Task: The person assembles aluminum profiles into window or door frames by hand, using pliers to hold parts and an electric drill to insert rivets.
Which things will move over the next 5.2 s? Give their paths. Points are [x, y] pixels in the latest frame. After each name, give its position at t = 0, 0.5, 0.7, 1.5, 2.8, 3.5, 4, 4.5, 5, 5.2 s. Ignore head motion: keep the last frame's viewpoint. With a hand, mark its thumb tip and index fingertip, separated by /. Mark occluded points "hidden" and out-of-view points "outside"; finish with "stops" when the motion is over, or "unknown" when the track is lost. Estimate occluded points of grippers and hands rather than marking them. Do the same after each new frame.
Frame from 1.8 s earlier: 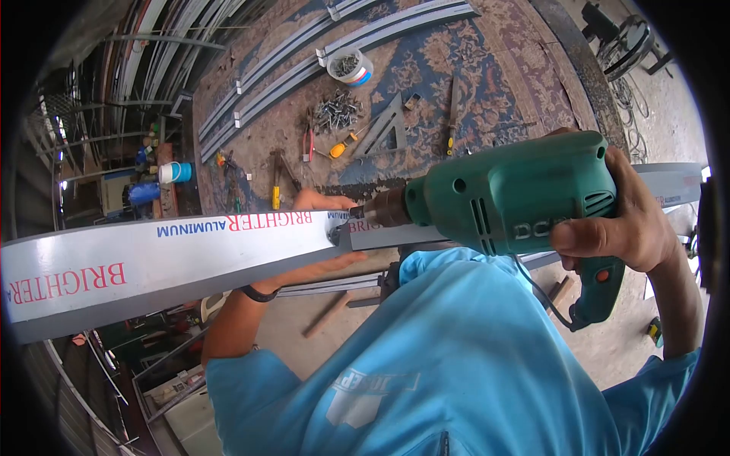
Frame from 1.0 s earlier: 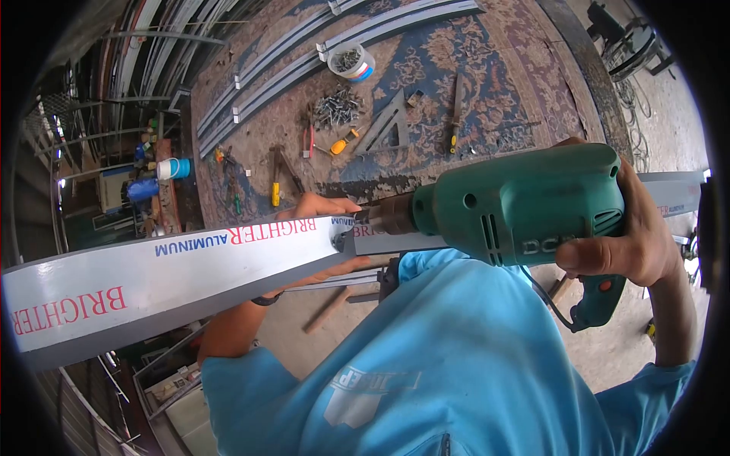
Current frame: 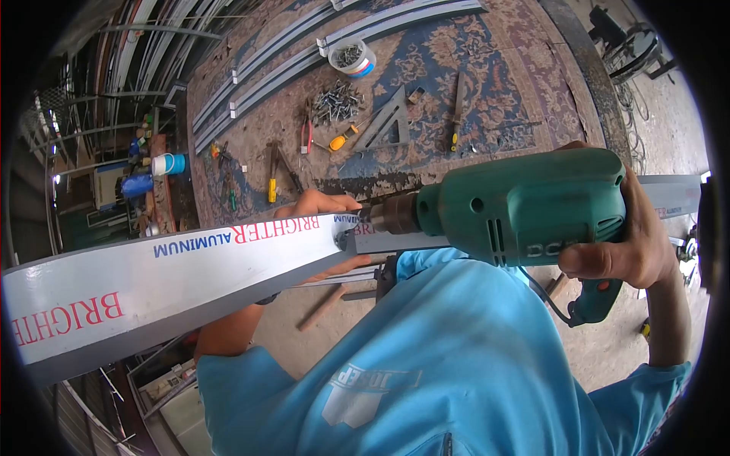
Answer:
green electric drill: [522, 209] [521, 208] [519, 207] [565, 223] [524, 140] [513, 133] stops
short aluminum profile: [177, 279] [200, 262] [202, 260] [226, 245] [60, 283] [138, 217] [137, 209] [140, 204] [139, 202] [145, 207]
left hand: [360, 262]/[339, 211] [358, 259]/[338, 209] [361, 259]/[339, 209] [378, 259]/[358, 211] [117, 341]/[89, 267] [167, 247]/[169, 223] [169, 243]/[171, 220] stops
right hand: [565, 265]/[547, 170] [566, 267]/[546, 163] [567, 269]/[542, 168] [589, 329]/[623, 201] [507, 189]/[517, 177] [339, 81]/[340, 64] [347, 86]/[350, 67] [354, 70]/[355, 64] [347, 58]/[348, 55] [333, 81]/[334, 78]

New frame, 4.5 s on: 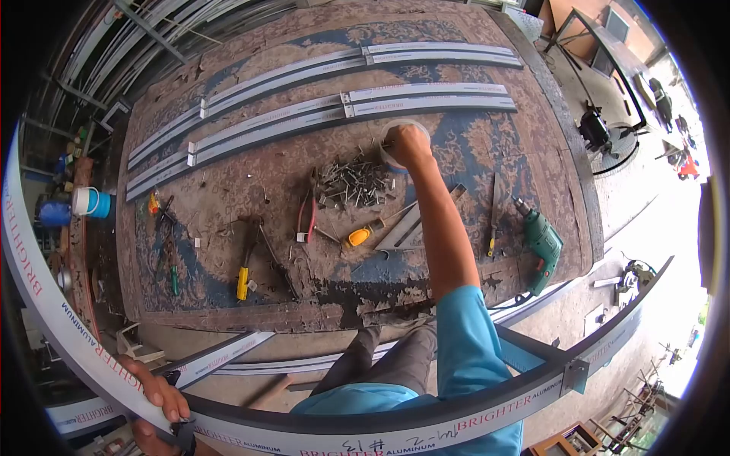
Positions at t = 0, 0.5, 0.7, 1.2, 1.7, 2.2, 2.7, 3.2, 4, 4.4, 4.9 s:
short aluminum profile: [63, 319] [60, 317] [74, 332] [73, 328] [68, 324] [113, 450] hidden hidden hidden hidden hidden
small metal rivet: hidden hidden hidden hidden hidden hidden [617, 400] [605, 378] hidden hidden hidden
left hand: [150, 419]/[127, 359] [149, 420]/[130, 359] [149, 418]/[132, 356] [146, 422]/[132, 354] [147, 423]/[131, 354] outside/[139, 401] outside/[621, 417] [606, 416]/[608, 395] [577, 410]/[580, 387] [558, 405]/[560, 380] [548, 404]/[557, 385]
right hand: [390, 146]/[391, 138] [409, 132]/[407, 129] [394, 159]/[391, 155] [349, 208]/[345, 204] [333, 211]/[342, 209] [390, 339]/[390, 332] [610, 409]/[619, 405] [606, 376]/[612, 368] [606, 377]/[610, 369] [599, 372]/[600, 362] [590, 376]/[595, 368]

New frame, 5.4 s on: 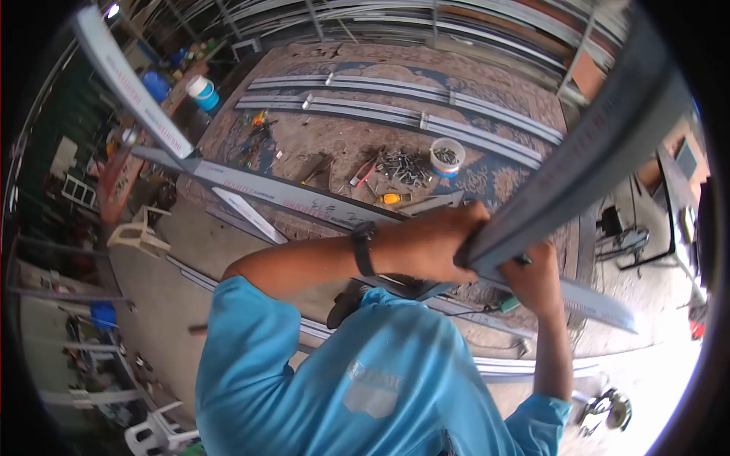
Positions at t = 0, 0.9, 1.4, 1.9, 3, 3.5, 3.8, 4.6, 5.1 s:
short aluminum profile: [582, 160] [643, 239] [618, 252] [570, 192] [603, 272] [642, 356] [541, 398] [538, 285] [538, 285]
yellow-handled rivet pliers: [318, 171] [315, 180] [325, 165] [425, 182] [518, 200] [417, 221] [394, 274] [477, 345] [418, 335]
left hand: [471, 276]/[489, 230] [330, 197]/[317, 186] [329, 173]/[323, 170] [402, 202]/[402, 191] [485, 218]/[489, 207] [375, 244]/[382, 230] [363, 278]/[355, 269] [437, 339]/[445, 329] [406, 337]/[410, 329]
right hand: [504, 256]/[500, 243] [511, 280]/[519, 260] [530, 287]/[554, 239] [506, 284]/[552, 194] [591, 270]/[597, 254] [582, 374]/[599, 348] [500, 387]/[504, 394] [536, 340]/[541, 348] [439, 341]/[438, 341]

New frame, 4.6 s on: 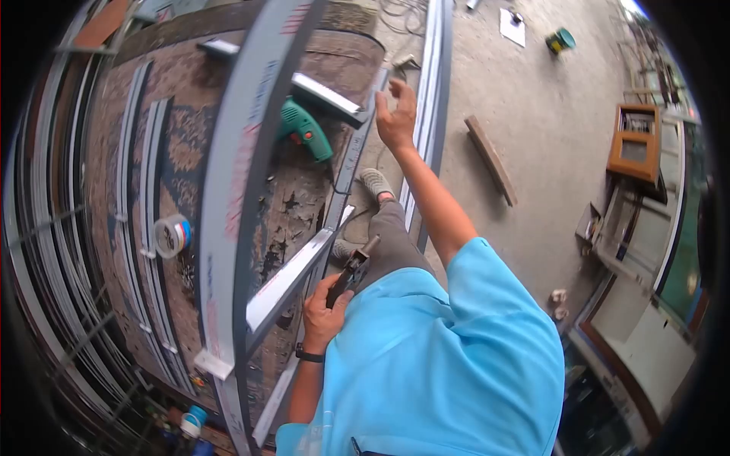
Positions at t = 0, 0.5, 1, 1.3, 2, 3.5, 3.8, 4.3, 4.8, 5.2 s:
short aluminum profile: [302, 88] [302, 88] [302, 88] [302, 88] [302, 88] [472, 92] hidden outside [142, 455] outside
yellow-handled rivet pliers: [349, 274] [365, 251] [363, 245] [381, 233] [430, 231] [483, 217] [538, 313] [268, 426] [254, 362] [249, 357]
small metal rivet: hidden hidden hidden hidden [440, 181] hidden hidden hidden [192, 378] hidden
left hand: [351, 292]/[339, 279] [369, 264]/[359, 259] [368, 250]/[358, 250] [382, 241]/[373, 236] [424, 243]/[419, 219] [383, 407]/[384, 368] outside unknown
right hand: [375, 99]/[389, 86] [390, 176]/[390, 176] [383, 166]/[384, 165] [400, 174]/[400, 175] [457, 173]/[461, 178] [466, 202]/[473, 192] [490, 321]/[519, 303] [271, 447]/[244, 399] [232, 383]/[233, 339] [217, 375]/[233, 340]

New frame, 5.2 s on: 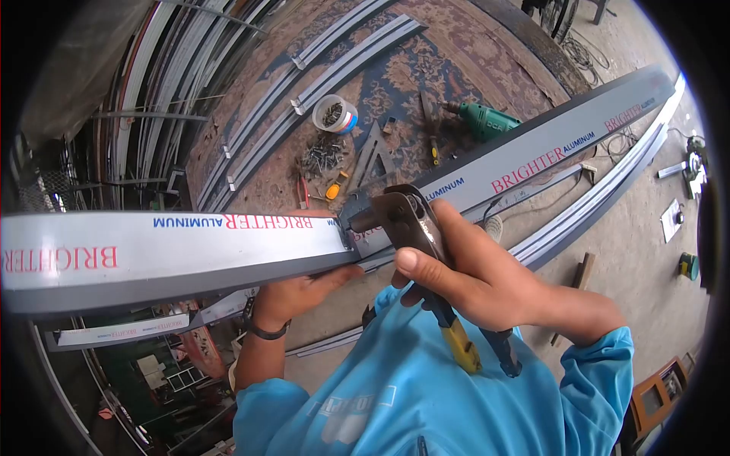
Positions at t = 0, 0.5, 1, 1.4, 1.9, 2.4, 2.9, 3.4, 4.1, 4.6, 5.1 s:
short aluminum profile: [171, 253] [178, 278] [192, 192] [191, 181] [193, 170] [196, 164] [195, 174] [191, 183] [196, 173] [205, 154] [200, 150]
yellow-handled rivet pliers: [431, 268] [416, 270] [413, 281] [380, 317] [375, 323] [404, 292] [356, 322] [351, 305] [354, 324] [409, 284] [372, 341]
left hand: [361, 273]/[333, 227] [357, 271]/[344, 240] [357, 269]/[344, 251] [354, 270]/[341, 255] [356, 265]/[341, 247] [357, 265]/[340, 245] [357, 264]/[342, 247] [358, 264]/[342, 245] stops
right hand: [403, 257]/[412, 244] [383, 254]/[405, 248] [416, 331]/[412, 324] [459, 320]/[462, 263] [453, 333]/[460, 247] [430, 328]/[418, 327] [452, 325]/[455, 243] [499, 286]/[461, 218] [492, 292]/[476, 231] [439, 330]/[421, 329] [487, 303]/[464, 242]

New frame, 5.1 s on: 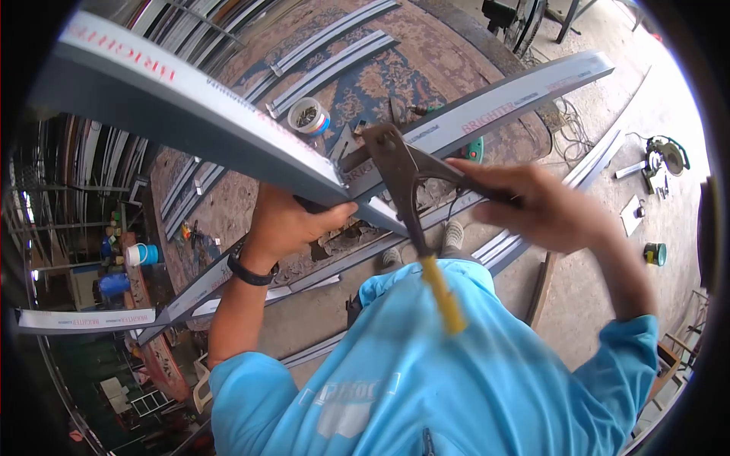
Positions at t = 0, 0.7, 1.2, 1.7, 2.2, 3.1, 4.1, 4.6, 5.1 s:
green electric drill: [470, 146] [470, 146] [470, 146] [470, 146] [470, 146] [452, 119] [560, 194] [493, 139] [487, 132]
short aluminum profile: [200, 114] [200, 114] [202, 109] [230, 151] [248, 181] [194, 208] [189, 206] [186, 209] [180, 223]
yellow-handled rivet pliers: [411, 207] [415, 211] [417, 223] [559, 224] [567, 186] [395, 98] stops
left hand: [352, 212]/[334, 195] [353, 214]/[336, 194] [356, 215]/[337, 197] [355, 212]/[340, 199] [354, 215]/[339, 194] [362, 216]/[339, 187] [346, 226]/[337, 199] [353, 225]/[332, 208] [353, 224]/[331, 206]
right hand: [484, 219]/[453, 177] [483, 226]/[470, 195] [452, 276]/[418, 274] [545, 267]/[553, 257] [584, 211]/[588, 209] [452, 128]/[468, 124] [593, 236]/[582, 178] [545, 156]/[516, 122] [537, 141]/[503, 98]

